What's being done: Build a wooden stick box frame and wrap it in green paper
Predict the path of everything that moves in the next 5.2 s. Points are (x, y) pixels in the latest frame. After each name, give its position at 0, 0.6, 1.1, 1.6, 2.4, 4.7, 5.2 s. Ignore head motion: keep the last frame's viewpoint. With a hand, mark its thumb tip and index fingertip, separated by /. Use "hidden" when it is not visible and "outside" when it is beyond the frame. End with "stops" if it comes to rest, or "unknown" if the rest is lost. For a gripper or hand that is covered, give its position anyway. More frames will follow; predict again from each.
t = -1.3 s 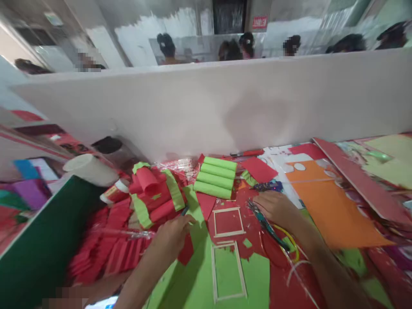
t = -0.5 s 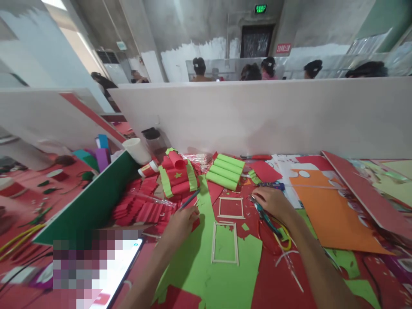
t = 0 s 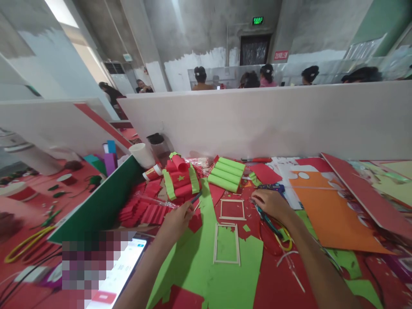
left hand: (191, 212)/(193, 213) (194, 210)/(190, 212) (193, 209)/(195, 205) (197, 205)/(199, 208) (202, 208)/(202, 209) (212, 164)/(213, 165) (217, 163)/(216, 162)
right hand: (254, 198)/(252, 199) (256, 196)/(253, 198) (253, 198)/(252, 200) (252, 198)/(251, 201) (235, 211)/(235, 214) (253, 188)/(254, 189) (252, 188)/(254, 189)

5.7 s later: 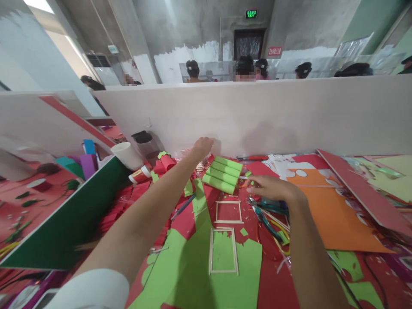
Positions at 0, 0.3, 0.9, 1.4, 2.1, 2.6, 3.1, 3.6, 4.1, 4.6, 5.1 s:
long wooden stick: hidden hidden (229, 175) (207, 167) (204, 185) (226, 168) (204, 163) (178, 164) (180, 167) (143, 169) (142, 162)
long wooden stick: hidden hidden (227, 177) (203, 170) (198, 189) (184, 205) (177, 234) stops
left hand: (211, 150)/(211, 150) (228, 139)/(226, 138) (237, 175)/(235, 173) (186, 158)/(199, 156) (202, 165)/(206, 166) (197, 182)/(198, 185) (182, 196)/(184, 193) (166, 191)/(165, 176) (176, 186)/(176, 183) (159, 188)/(159, 187) (157, 181)/(158, 179)
right hand: (250, 191)/(249, 191) (248, 180)/(245, 173) (239, 187)/(245, 196) (258, 182)/(259, 191) (228, 188)/(223, 178) (228, 186)/(227, 187) (199, 177)/(199, 177) (179, 173)/(177, 171) (175, 180)/(177, 179) (198, 184)/(197, 185) (176, 214)/(175, 215)

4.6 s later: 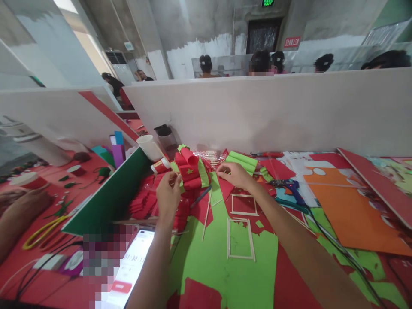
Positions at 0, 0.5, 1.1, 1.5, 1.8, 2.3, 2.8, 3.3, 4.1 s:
blue pen: (201, 197) hidden hidden hidden (195, 179) (194, 174) (187, 174) (199, 174) (207, 198)
long wooden stick: (168, 160) (166, 153) (174, 158) (177, 157) (178, 158) (178, 158) (178, 159) (177, 156) (213, 167)
left hand: (181, 178)/(181, 177) (178, 171)/(179, 169) (179, 172)/(179, 167) (180, 172)/(179, 168) (180, 173)/(176, 168) (180, 173)/(177, 168) (180, 174)/(176, 168) (179, 172)/(175, 167) (207, 193)/(210, 191)
right hand: (217, 176)/(216, 176) (195, 202)/(194, 203) (194, 203)/(193, 196) (206, 186)/(195, 176) (195, 174)/(189, 176) (189, 173)/(185, 170) (184, 174)/(183, 172) (196, 173)/(195, 171) (203, 198)/(200, 194)

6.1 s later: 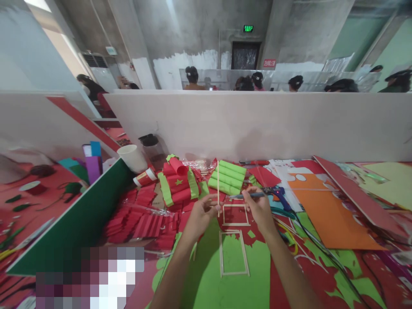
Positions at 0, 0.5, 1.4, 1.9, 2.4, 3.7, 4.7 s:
blue pen: (248, 196) (222, 193) (227, 197) (227, 197) (227, 197) hidden hidden
long wooden stick: (218, 189) (214, 194) (215, 192) (217, 193) (221, 183) (226, 176) (226, 177)
teal-handled cutting pliers: (270, 221) (270, 221) (270, 221) (264, 210) (253, 188) (233, 187) (233, 187)
left hand: (222, 206)/(220, 197) (219, 209)/(220, 194) (220, 208)/(219, 194) (222, 210)/(221, 195) (226, 201)/(224, 184) (226, 189)/(231, 176) (225, 190)/(230, 178)
right hand: (244, 193)/(245, 195) (223, 196)/(221, 193) (269, 198)/(269, 195) (266, 217)/(270, 211) (254, 192)/(250, 188) (240, 192)/(235, 188) (241, 191)/(236, 187)

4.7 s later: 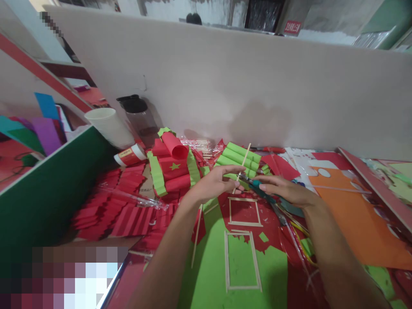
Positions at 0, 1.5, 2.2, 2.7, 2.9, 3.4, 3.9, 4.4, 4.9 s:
long wooden stick: (243, 167) (239, 165) (233, 163) (238, 162) (244, 162) (248, 149) (259, 160) (249, 170) (249, 169)
teal-handled cutting pliers: (256, 184) (249, 186) (240, 190) (244, 191) (249, 193) (276, 177) (271, 164) (261, 163) (260, 163)
left hand: (241, 185)/(247, 169) (237, 187)/(249, 168) (225, 187)/(237, 171) (226, 188)/(241, 173) (231, 190)/(246, 172) (237, 187)/(249, 169) (250, 197)/(260, 184) (249, 180)/(241, 174) (255, 178)/(245, 177)
right hand: (260, 186)/(250, 179) (250, 189)/(245, 184) (234, 191)/(237, 192) (237, 193)/(242, 192) (241, 195)/(244, 193) (263, 182)/(259, 184) (256, 170)/(257, 167) (248, 173)/(249, 171) (248, 171)/(249, 170)

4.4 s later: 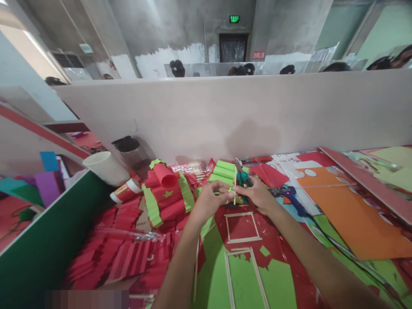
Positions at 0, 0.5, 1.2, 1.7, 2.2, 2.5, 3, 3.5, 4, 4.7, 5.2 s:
long wooden stick: (235, 185) (236, 184) (236, 184) (236, 185) (236, 184) (234, 184) (232, 179) (234, 185) (234, 178) (228, 180) (230, 184)
teal-handled cutting pliers: (243, 177) (243, 177) (245, 177) (245, 177) (244, 178) (243, 178) (250, 176) (244, 179) (246, 178) (247, 192) (245, 195)
left hand: (235, 194)/(229, 190) (241, 191)/(234, 192) (239, 194)/(236, 196) (241, 195)/(236, 195) (241, 195)/(239, 197) (240, 197)/(239, 198) (237, 193)/(234, 195) (241, 195)/(239, 197) (240, 194)/(239, 195) (232, 195)/(232, 199) (237, 201)/(234, 204)
right hand: (234, 189)/(236, 186) (234, 186)/(236, 184) (235, 186)/(237, 182) (236, 187)/(236, 182) (234, 188)/(237, 184) (234, 189)/(236, 184) (245, 180)/(244, 186) (236, 190)/(237, 183) (234, 189)/(238, 183) (247, 201)/(242, 193) (245, 204)/(240, 199)

